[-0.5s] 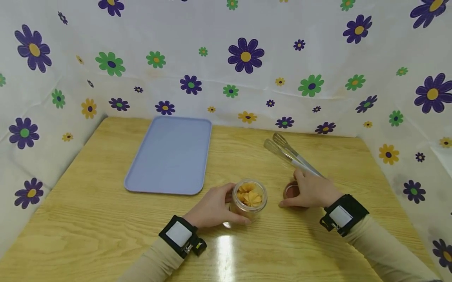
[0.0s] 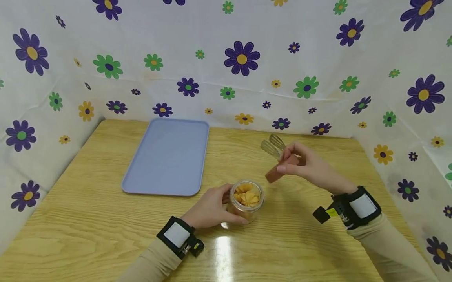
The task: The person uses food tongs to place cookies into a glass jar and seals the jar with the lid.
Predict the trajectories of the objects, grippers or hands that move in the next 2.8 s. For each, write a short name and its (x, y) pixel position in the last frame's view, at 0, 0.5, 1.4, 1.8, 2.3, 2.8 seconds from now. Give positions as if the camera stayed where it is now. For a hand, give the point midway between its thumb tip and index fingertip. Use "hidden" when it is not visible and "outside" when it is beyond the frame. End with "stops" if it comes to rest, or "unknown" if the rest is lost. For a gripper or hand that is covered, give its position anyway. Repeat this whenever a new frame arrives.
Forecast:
reddish-brown round jar lid: (281, 168) (247, 190) stops
right hand: (269, 166) (237, 195) (236, 192) (235, 193) (235, 195) (230, 185)

